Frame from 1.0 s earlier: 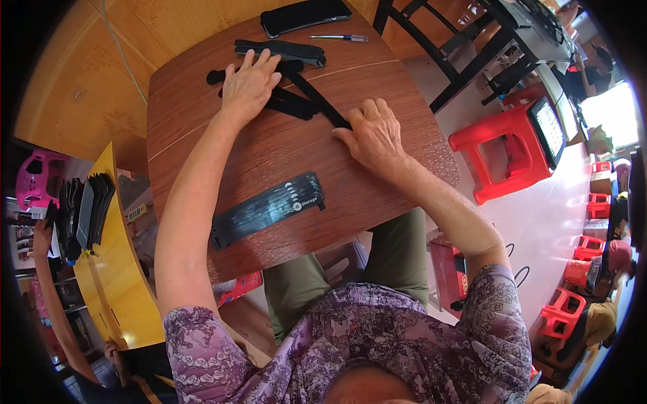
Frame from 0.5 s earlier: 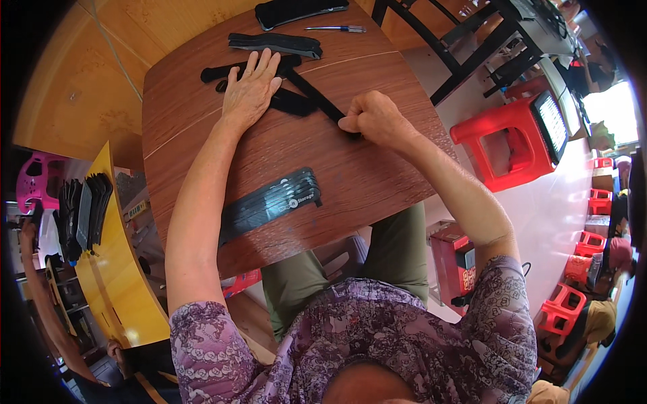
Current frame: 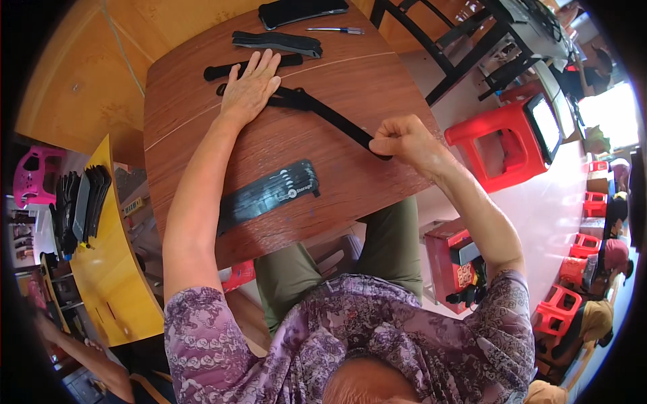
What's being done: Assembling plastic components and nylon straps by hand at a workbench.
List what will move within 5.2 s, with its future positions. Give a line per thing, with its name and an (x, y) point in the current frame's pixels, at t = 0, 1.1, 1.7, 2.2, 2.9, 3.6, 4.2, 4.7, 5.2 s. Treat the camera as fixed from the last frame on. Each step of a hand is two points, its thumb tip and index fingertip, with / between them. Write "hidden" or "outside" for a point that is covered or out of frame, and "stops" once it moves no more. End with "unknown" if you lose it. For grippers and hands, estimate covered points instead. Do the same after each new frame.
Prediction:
gray and black logo strap: (342, 123) (342, 111) (277, 139) (256, 144) (205, 118) (188, 144) (201, 185) (259, 223) (267, 229)
joined pair of black straps: (284, 98) (283, 93) (253, 81) (255, 87) (270, 111) (267, 113) (263, 120) stops
left hand: (280, 79)/(279, 56) (272, 77)/(273, 62) (277, 132)/(283, 117) (272, 127)/(282, 115) (205, 117)/(206, 115) (191, 142)/(191, 143) (185, 147)/(195, 139) (197, 220)/(198, 220) (221, 246)/(220, 238)
right hand: (369, 145)/(378, 150) (368, 122)/(375, 132) (305, 140)/(315, 152) (281, 107)/(290, 105) (314, 100)/(319, 106) (317, 101)/(328, 98) (239, 208)/(238, 172) (315, 205)/(312, 207) (324, 202)/(322, 202)

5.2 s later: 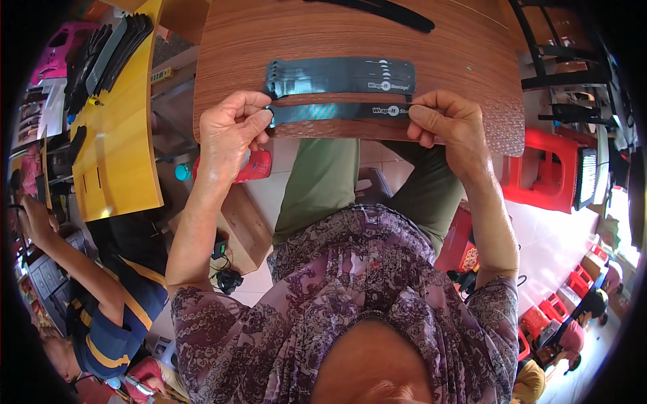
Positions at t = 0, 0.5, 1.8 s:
gray and black logo strap: (339, 111) (338, 98) (339, 93)
left hand: (271, 113)/(271, 105) (268, 101)/(268, 101) (262, 92)/(261, 99)
right hand: (414, 109)/(409, 109) (416, 99)/(411, 101) (410, 93)/(409, 104)

